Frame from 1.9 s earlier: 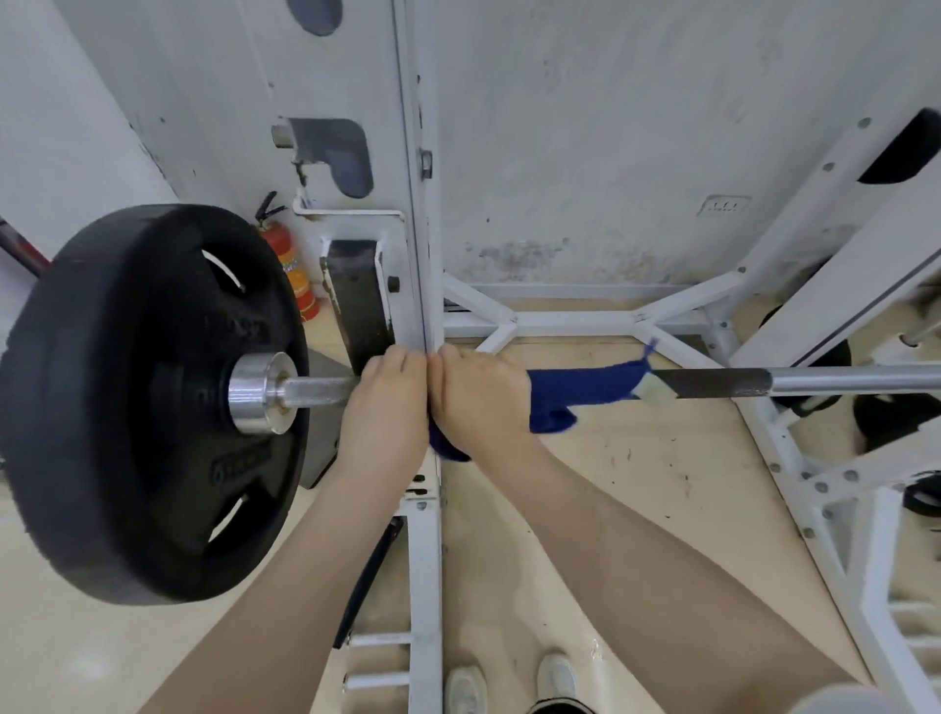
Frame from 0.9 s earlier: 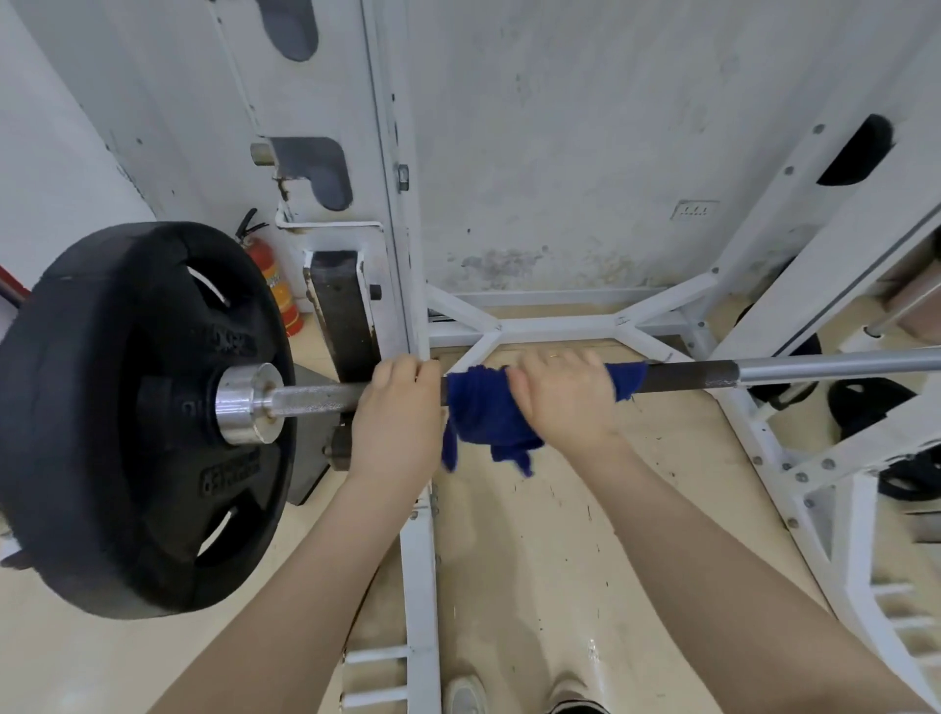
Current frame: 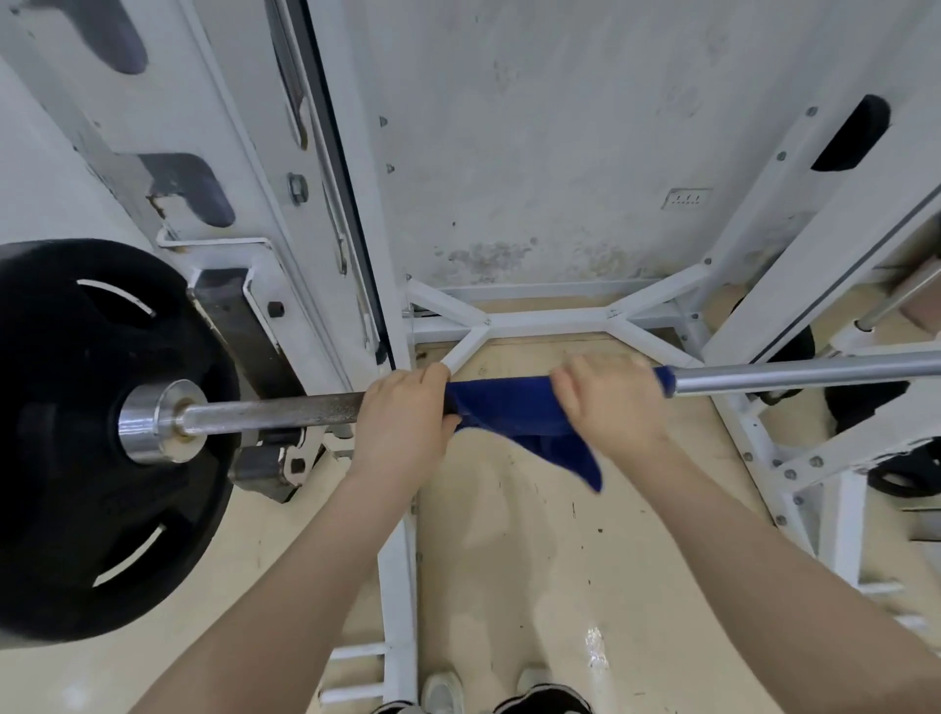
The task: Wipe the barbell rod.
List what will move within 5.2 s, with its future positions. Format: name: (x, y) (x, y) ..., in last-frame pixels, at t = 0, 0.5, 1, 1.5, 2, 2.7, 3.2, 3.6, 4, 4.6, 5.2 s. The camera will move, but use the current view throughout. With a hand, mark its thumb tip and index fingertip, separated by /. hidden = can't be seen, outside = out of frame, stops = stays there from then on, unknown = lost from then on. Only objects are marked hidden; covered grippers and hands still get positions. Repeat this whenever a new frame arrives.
blue towel: (535, 409) (564, 409) (592, 411) (554, 411) (558, 399) (453, 422) (516, 422) (565, 413) (620, 417) (628, 369) (638, 548)
left hand: (456, 399)/(446, 380) (458, 403)/(446, 381) (455, 405)/(445, 380) (448, 414)/(446, 374) (368, 425)/(373, 405) (369, 405)/(363, 380) (381, 439)/(389, 404) (470, 405)/(483, 363) (488, 399)/(484, 385) (507, 396)/(498, 362) (529, 417)/(532, 385)
right hand: (572, 368)/(584, 391) (616, 366)/(621, 392) (641, 369)/(637, 376) (580, 351)/(579, 367) (465, 360)/(468, 365) (485, 376)/(501, 389) (567, 348)/(568, 395) (630, 362)/(628, 393) (633, 355)/(636, 367) (687, 290)/(664, 332) (675, 452)/(617, 492)

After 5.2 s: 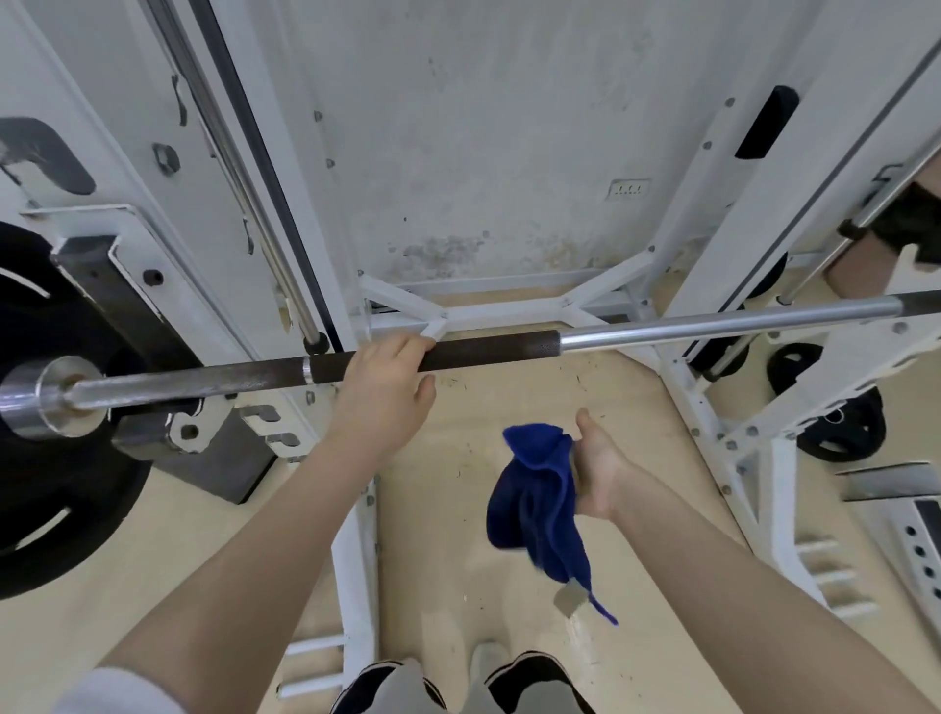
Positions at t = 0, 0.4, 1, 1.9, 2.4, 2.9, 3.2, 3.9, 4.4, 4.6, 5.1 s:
blue towel: (540, 501) (511, 388) (478, 382) (452, 366) (359, 376) (350, 378) (422, 363) (435, 386) (496, 370) (534, 365) (578, 353)
left hand: (424, 378)/(428, 349) (396, 357)/(398, 322) (393, 355)/(383, 352) (331, 383)/(333, 361) (284, 370)/(306, 335) (280, 363)/(291, 354) (275, 364)/(293, 341) (368, 360)/(383, 331) (442, 347)/(443, 348) (438, 355)/(441, 342) (439, 354)/(445, 331)
right hand: (573, 410)/(521, 450) (540, 378)/(524, 353) (540, 356)/(541, 333) (436, 356)/(420, 350) (348, 356)/(322, 360) (326, 366)/(341, 374) (475, 362)/(455, 362) (479, 316)/(472, 338) (522, 315)/(513, 344) (573, 304)/(563, 327) (539, 319)/(527, 351)

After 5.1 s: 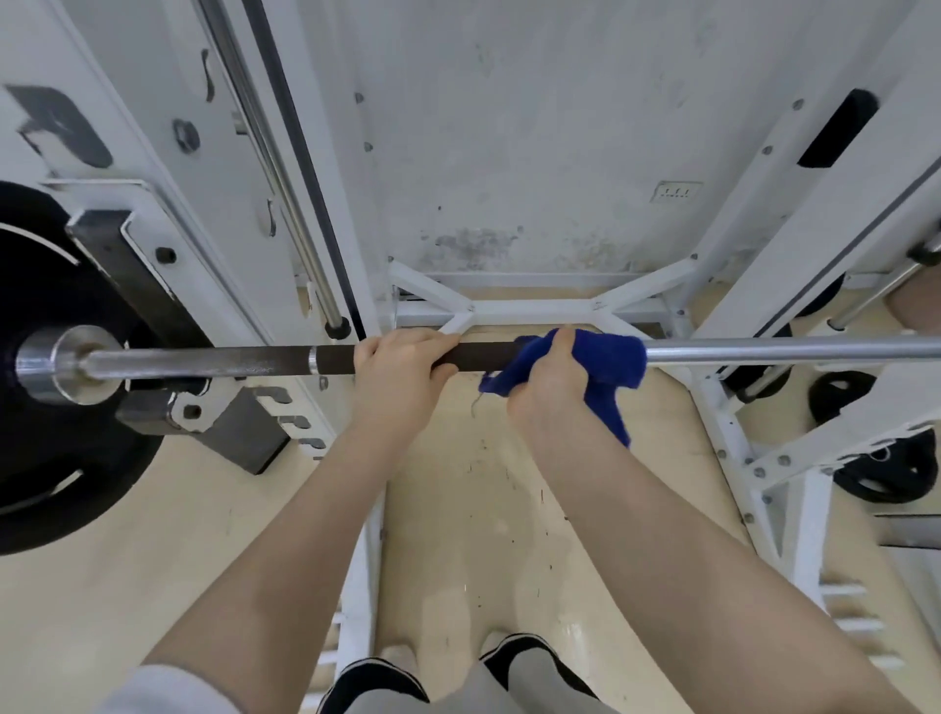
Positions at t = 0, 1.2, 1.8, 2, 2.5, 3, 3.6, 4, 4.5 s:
blue towel: (595, 368) (447, 394) (435, 372) (358, 378) (629, 472) outside outside outside outside
left hand: (448, 356)/(457, 332) (342, 358)/(341, 336) (303, 380)/(339, 335) (309, 381)/(333, 358) (552, 396)/(573, 360) (928, 437)/(938, 402) outside outside outside
right hand: (558, 328)/(542, 360) (506, 317)/(489, 352) (388, 330)/(383, 352) (373, 360)/(361, 355) (659, 417)/(643, 421) outside outside outside outside

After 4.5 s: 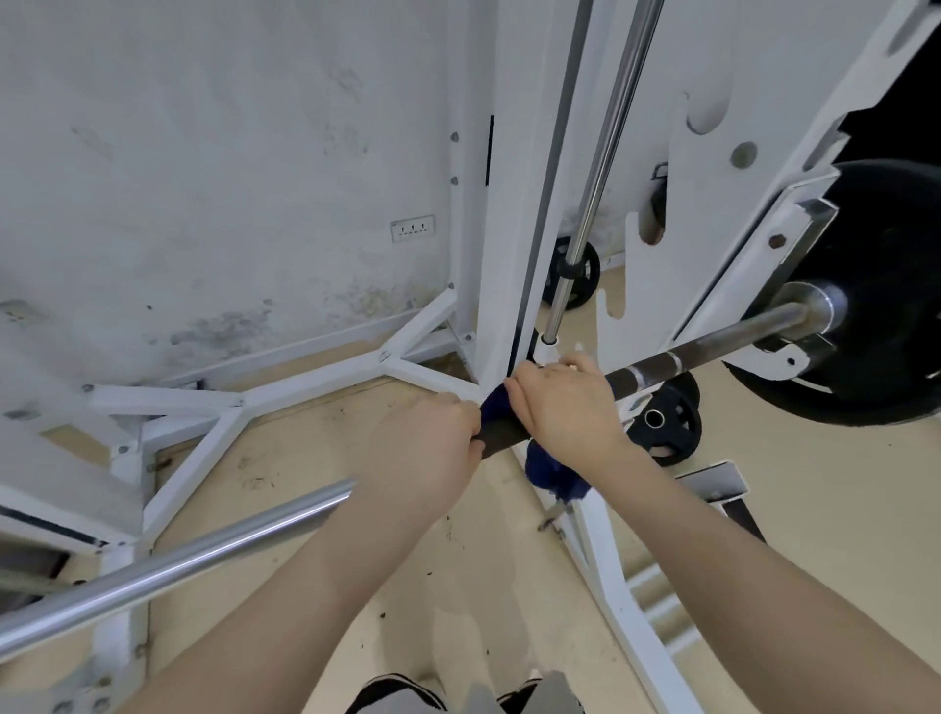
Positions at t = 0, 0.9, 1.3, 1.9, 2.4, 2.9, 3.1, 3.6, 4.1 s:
blue towel: (547, 459) (664, 398) (706, 376) (650, 418) (654, 397) (589, 410) (595, 416) (547, 447) (627, 393)
left hand: (482, 421)/(476, 415) (542, 453)/(532, 434) (540, 437)/(527, 429) (530, 420)/(528, 400) (449, 453)/(445, 425) (441, 453)/(422, 417) (440, 453)/(422, 411) (446, 454)/(421, 417) (536, 433)/(526, 387)
right hand: (520, 372)/(533, 399) (655, 335)/(658, 344) (607, 370)/(607, 367) (650, 358)/(643, 347) (560, 388)/(560, 385) (496, 433)/(487, 437) (503, 406)/(509, 422) (541, 378)/(558, 399) (640, 337)/(652, 358)

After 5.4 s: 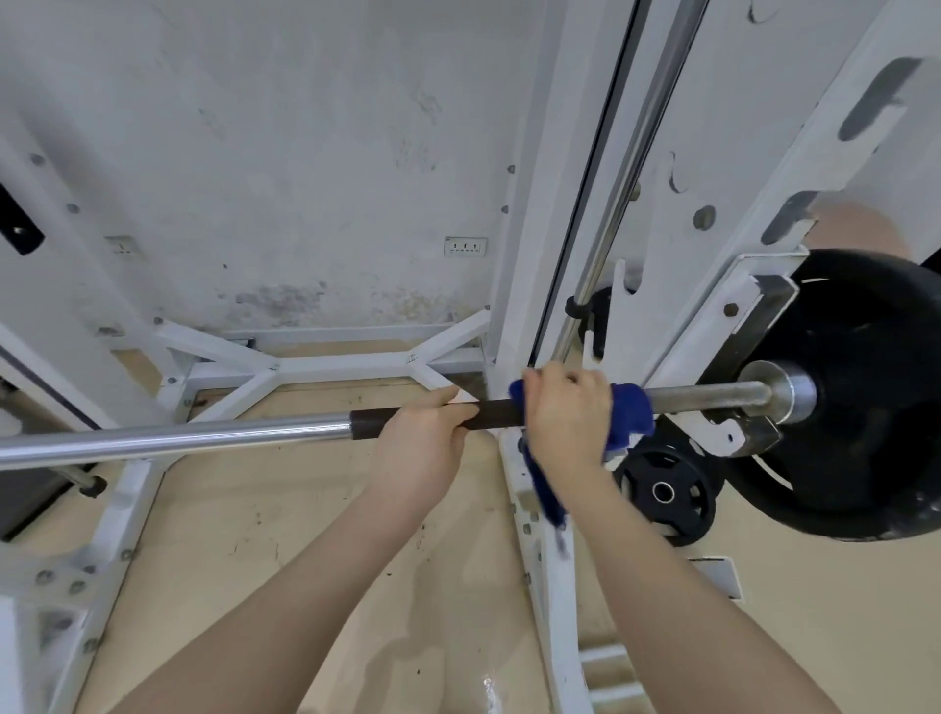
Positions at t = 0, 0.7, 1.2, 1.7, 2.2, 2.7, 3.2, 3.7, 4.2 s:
blue towel: (615, 418) (434, 425) (443, 468) (567, 471) (492, 436) (454, 438) (436, 440) (420, 440) (433, 452)
left hand: (455, 417)/(476, 391) (332, 440)/(338, 425) (354, 414)/(372, 392) (423, 416)/(422, 385) (420, 419)/(420, 400) (381, 407)/(399, 387) (337, 425)/(361, 407) (336, 424)/(366, 409) (369, 410)/(384, 396)
right hand: (541, 371)/(545, 394) (465, 361)/(488, 386) (491, 410)/(482, 437) (595, 466)/(609, 476) (556, 421)/(537, 408) (528, 429)/(517, 413) (496, 430)/(487, 424) (432, 427)/(420, 423) (394, 442)/(440, 434)

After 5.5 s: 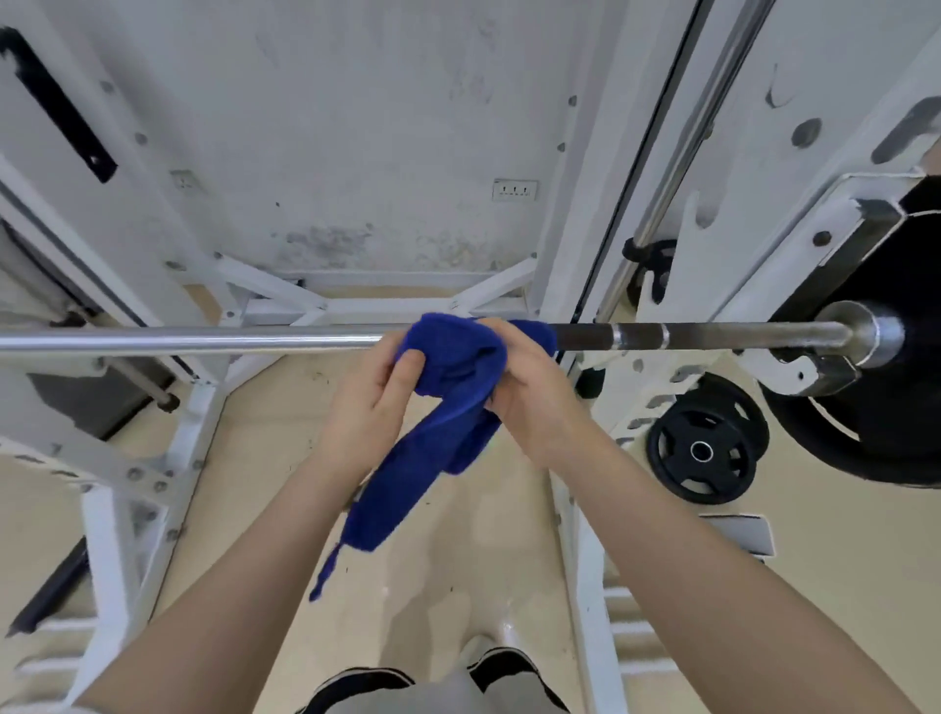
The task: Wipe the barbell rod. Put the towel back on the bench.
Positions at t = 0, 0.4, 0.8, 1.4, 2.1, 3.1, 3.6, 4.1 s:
blue towel: (444, 405) (124, 632) outside outside outside outside outside outside
left hand: (419, 349)/(441, 347) (94, 527)/(142, 529) outside outside outside outside outside outside
right hand: (472, 340)/(447, 342) (80, 535)/(82, 548) outside outside outside outside outside outside

